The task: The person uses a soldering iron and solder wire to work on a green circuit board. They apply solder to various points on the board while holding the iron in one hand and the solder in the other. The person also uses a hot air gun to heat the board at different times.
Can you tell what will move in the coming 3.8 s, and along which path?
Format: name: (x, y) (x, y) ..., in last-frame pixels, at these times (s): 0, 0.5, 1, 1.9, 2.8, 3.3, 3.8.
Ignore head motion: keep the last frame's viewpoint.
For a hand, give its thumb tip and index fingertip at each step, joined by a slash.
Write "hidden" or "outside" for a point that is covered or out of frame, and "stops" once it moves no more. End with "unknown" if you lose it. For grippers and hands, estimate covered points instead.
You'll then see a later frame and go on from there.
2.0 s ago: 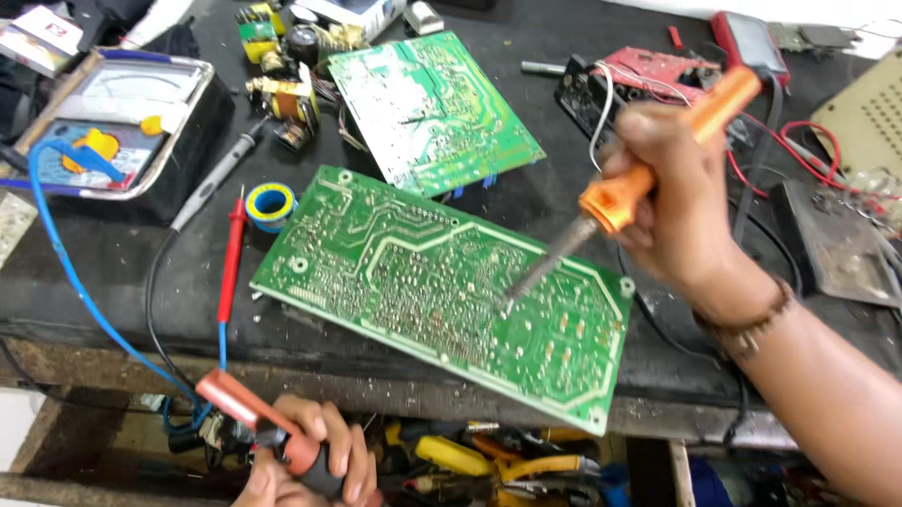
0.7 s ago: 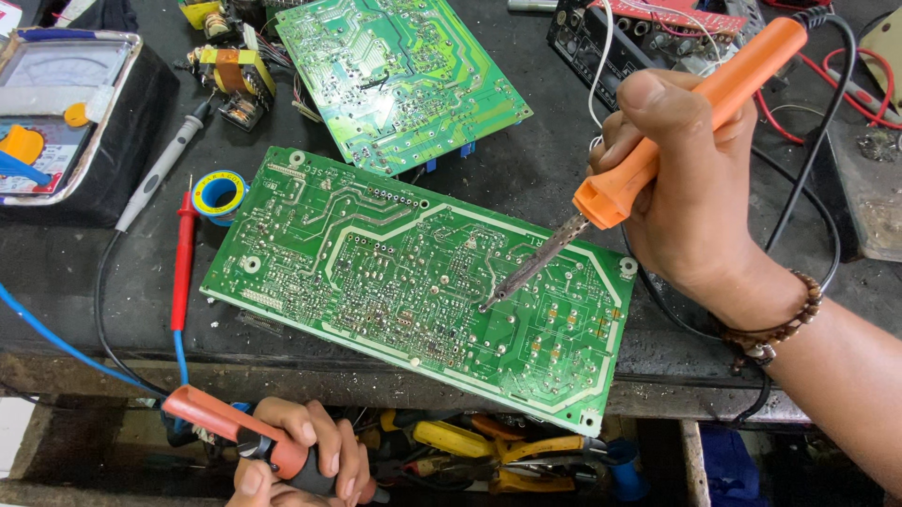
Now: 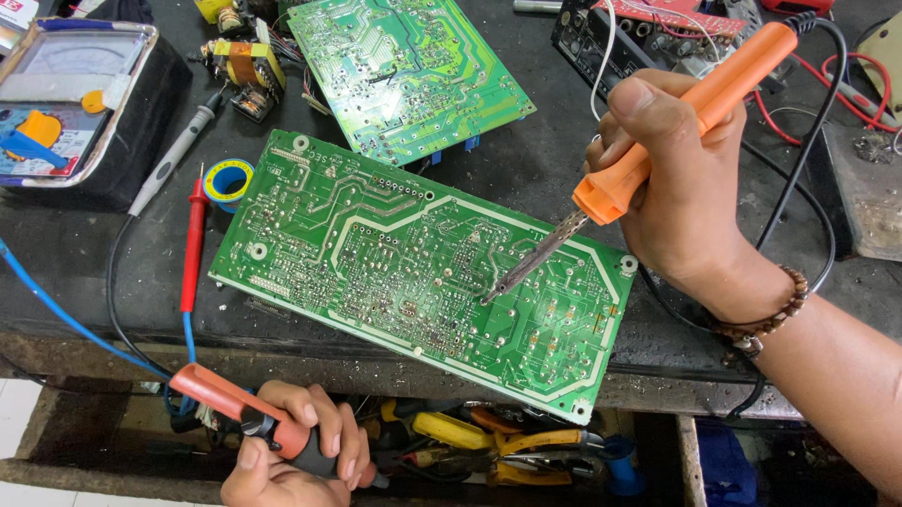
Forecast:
orange soldering iron: (616, 184) (620, 178) (610, 180) (612, 183) (703, 87) (632, 155) (621, 167)
red and black desoldering pump: (285, 435) (246, 452) outside outside (561, 191) (109, 354) (124, 374)
left hand: (258, 445)/(310, 424) (227, 477)/(252, 425) outside outside (588, 229)/(632, 185) (35, 362)/(30, 420) (88, 383)/(55, 411)
right hand: (620, 96)/(612, 152) (632, 97)/(631, 128) (616, 91)/(612, 112) (609, 93)/(657, 165) outside/(731, 83) (638, 59)/(638, 137) (638, 74)/(633, 150)

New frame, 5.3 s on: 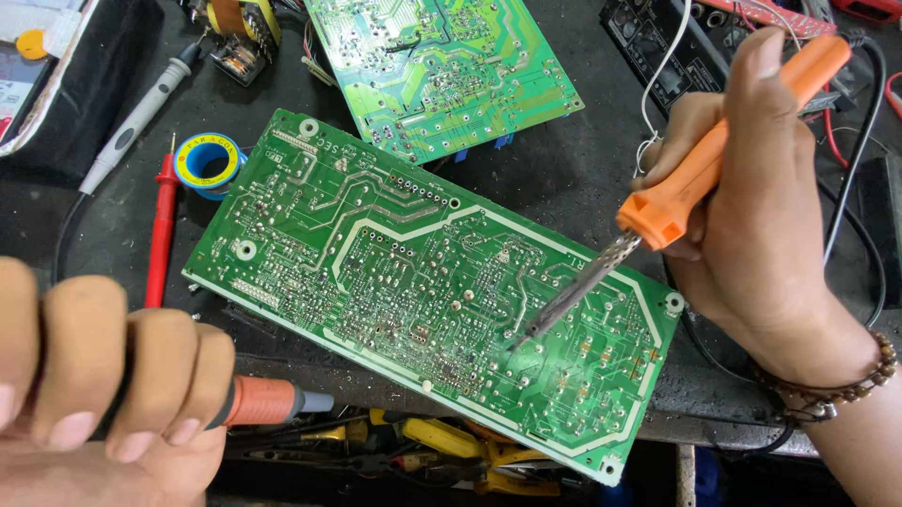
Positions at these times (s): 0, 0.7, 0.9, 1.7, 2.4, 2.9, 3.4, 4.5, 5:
orange soldering iron: (671, 203) (670, 214) (681, 221) (694, 248) (695, 249) (710, 266) (705, 255) (692, 215) (687, 210)
red and black desoldering pump: (85, 401) (331, 358) (349, 367) (356, 372) (357, 371) (360, 374) (357, 374) outside hidden
left hand: outside (417, 375)/(390, 366) (426, 363)/(407, 350) (422, 354)/(410, 329) (420, 354)/(408, 342) (423, 359)/(412, 339) (422, 360)/(408, 338) outside unknown
right hand: (765, 62)/(661, 198) (743, 68)/(656, 183) (752, 88)/(679, 197) (798, 111)/(703, 228) (782, 131)/(712, 227) (735, 166)/(749, 247) (731, 148)/(741, 226) (686, 116)/(695, 208) (687, 112)/(700, 196)

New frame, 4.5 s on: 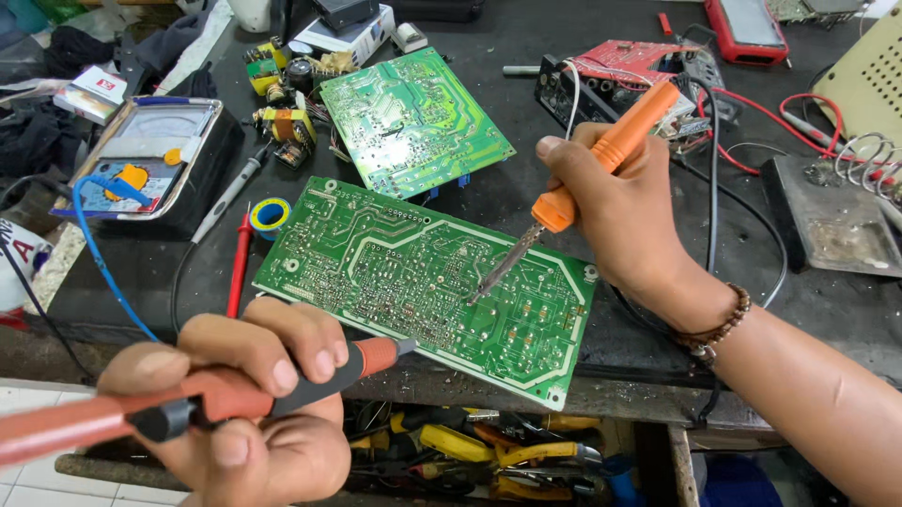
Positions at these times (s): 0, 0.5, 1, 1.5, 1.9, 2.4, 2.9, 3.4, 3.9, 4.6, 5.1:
orange soldering iron: (567, 199) (564, 196) (568, 199) (566, 197) (563, 208) (565, 202) (566, 200) (599, 166) (635, 136) (603, 175) (606, 152)
red and black desoldering pump: (211, 399) (326, 409) (326, 401) (335, 402) (329, 396) (346, 401) (347, 400) (416, 278) (329, 293) (192, 300) (395, 382)
left hand: (224, 431)/(189, 372) (367, 419)/(308, 367) (368, 407)/(318, 359) (377, 410)/(325, 361) (370, 402)/(319, 354) (384, 408)/(334, 366) (385, 405)/(339, 360) (466, 307)/(461, 230) (372, 382)/(343, 321) (159, 263)/(155, 286) (404, 371)/(473, 322)
right hand: (545, 141)/(567, 194) (546, 140)/(568, 186) (551, 138)/(568, 189) (547, 136)/(563, 186) (542, 144)/(564, 199) (549, 141)/(569, 190) (548, 140)/(569, 187) (589, 113)/(602, 155) (631, 88)/(636, 127) (594, 120)/(611, 148) (614, 88)/(605, 138)

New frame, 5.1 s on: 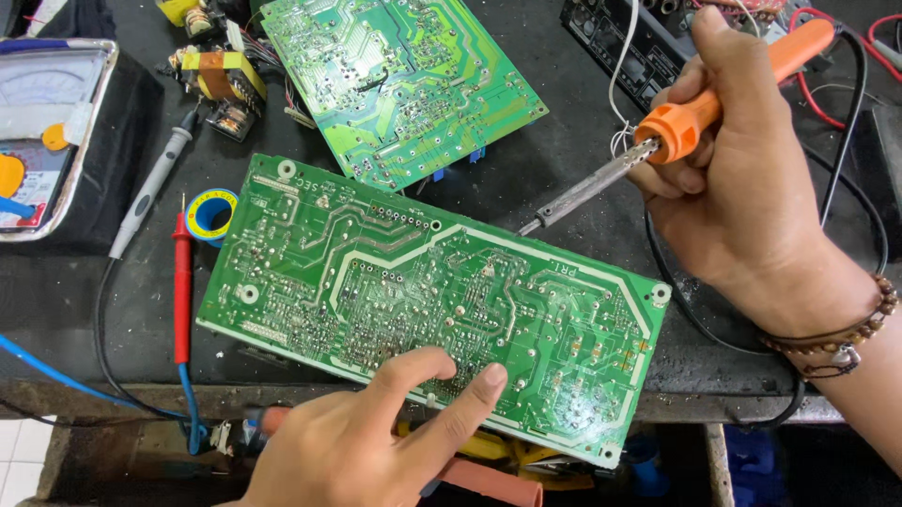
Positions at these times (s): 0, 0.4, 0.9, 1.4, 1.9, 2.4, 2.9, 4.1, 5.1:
orange soldering iron: (685, 124) (699, 121) (715, 113) (742, 75) (775, 56) (839, 33) (817, 56) (648, 233) (640, 205)
red and black desoldering pump: (395, 458) (436, 446) (441, 447) (377, 431) (14, 259) (96, 250) (123, 273) (387, 410) (391, 311)
long green circuit board: (434, 307) (430, 326) (429, 342) (405, 259) (405, 234) (405, 234) (410, 231) (421, 271) (414, 260)
blue and yellow solder spool: (213, 217) (213, 217) (213, 217) (213, 217) hidden hidden hidden (470, 338) (415, 245)
red multimeter probe: (182, 287) (182, 287) (182, 287) (182, 287) (182, 287) (182, 287) (155, 352) (139, 367) (139, 367)
left hand: (403, 430)/(493, 371) (554, 483)/(550, 416) (564, 488)/(547, 418) (382, 410)/(455, 334) (54, 256)/(99, 221) (137, 267)/(206, 191) (175, 288)/(195, 213) (479, 401)/(525, 332) (458, 295)/(469, 249)
right hand: (712, 19)/(686, 101) (731, 18)/(707, 91) (725, 40)/(737, 88) outside/(774, 63) outside/(798, 33) outside/(865, 4) outside/(837, 34) (593, 346)/(650, 364) (613, 324)/(628, 325)

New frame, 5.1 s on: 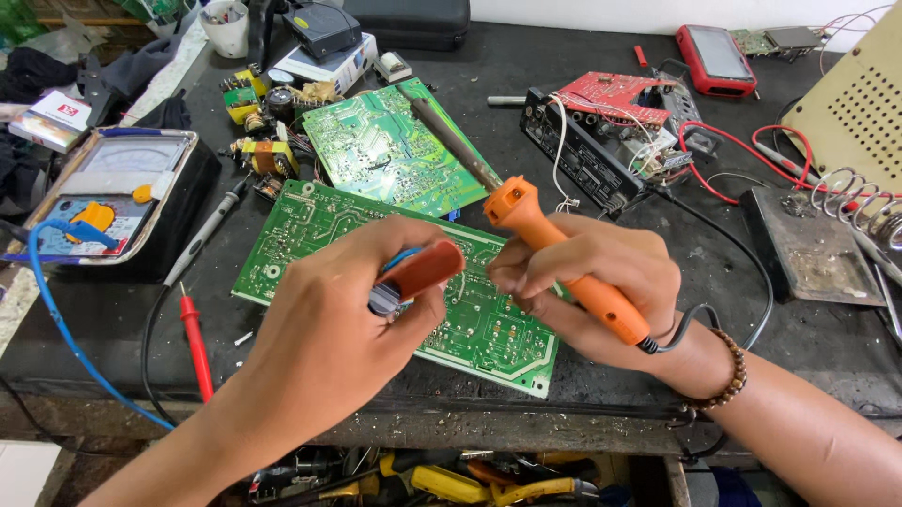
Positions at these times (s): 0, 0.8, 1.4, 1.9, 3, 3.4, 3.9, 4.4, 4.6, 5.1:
orange soldering iron: (527, 220) (738, 95) (622, 216) (603, 236) (591, 247) (593, 250) (592, 244) stops
red and black desoldering pump: (383, 293) (365, 334) (357, 333) (360, 334) (362, 336) (361, 335) (363, 336) (368, 339) (369, 337) (376, 334)
blue and yellow solder spool: (403, 263) (424, 316) (409, 318) (410, 320) (413, 321) (412, 323) (415, 324) (422, 325) (424, 325) (430, 320)
left hand: (429, 287)/(434, 252) (438, 320)/(420, 320) (433, 324)/(410, 319) (443, 321)/(408, 327) (447, 321)/(413, 328) (446, 324)/(413, 327) (440, 322)/(414, 327) (460, 330)/(420, 330) (457, 324)/(423, 327) (461, 321)/(430, 324)
right hand: (517, 290)/(530, 294) (791, 80)/(767, 86) (657, 137)/(619, 202) (634, 162)/(611, 228) (624, 170)/(588, 231) (607, 171)/(596, 237) (586, 171)/(634, 241) (581, 167)/(630, 237) stops

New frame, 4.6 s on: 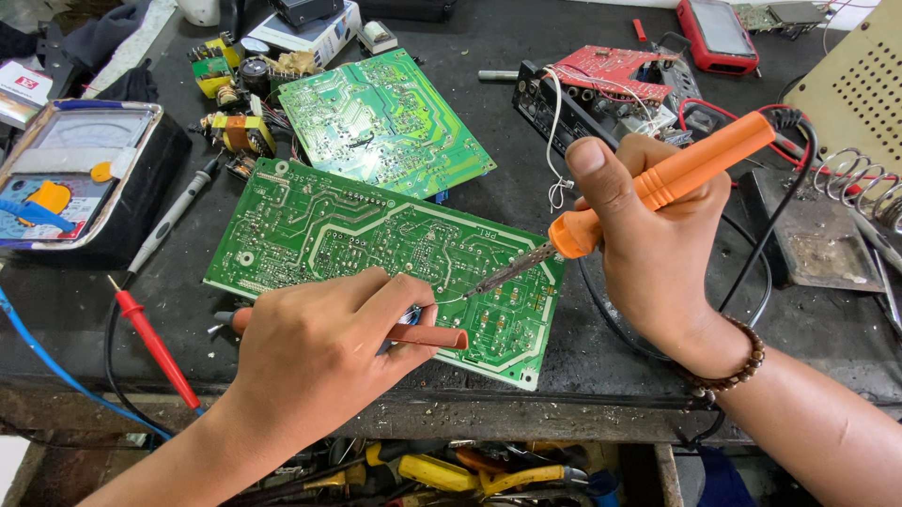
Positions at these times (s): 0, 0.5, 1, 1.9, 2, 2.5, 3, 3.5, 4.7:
orange soldering iron: (586, 228) (584, 228) (587, 234) (583, 225) (584, 225) (585, 208) (583, 216) (581, 228) (581, 235)
red and black desoldering pump: (350, 330) (357, 327) (356, 327) (359, 326) (361, 327) (365, 328) (367, 325) (371, 325) (374, 328)
blue and yellow solder spool: (407, 317) (412, 311) (412, 312) (412, 311) (413, 312) (415, 312) (416, 310) (423, 310) (429, 314)
left hand: (444, 315)/(407, 319) (448, 311)/(415, 315) (458, 313)/(419, 316) (445, 301)/(421, 311) (442, 299)/(421, 309) (435, 295)/(428, 305) (451, 302)/(430, 307) (467, 309)/(441, 307) (473, 317)/(445, 306)
right hand: (579, 144)/(626, 224) (577, 144)/(626, 224) (600, 154)/(605, 226) (605, 126)/(588, 213) (603, 125)/(592, 214) (604, 104)/(601, 204) (607, 115)/(606, 212) (614, 148)/(576, 218) (611, 166)/(592, 229)

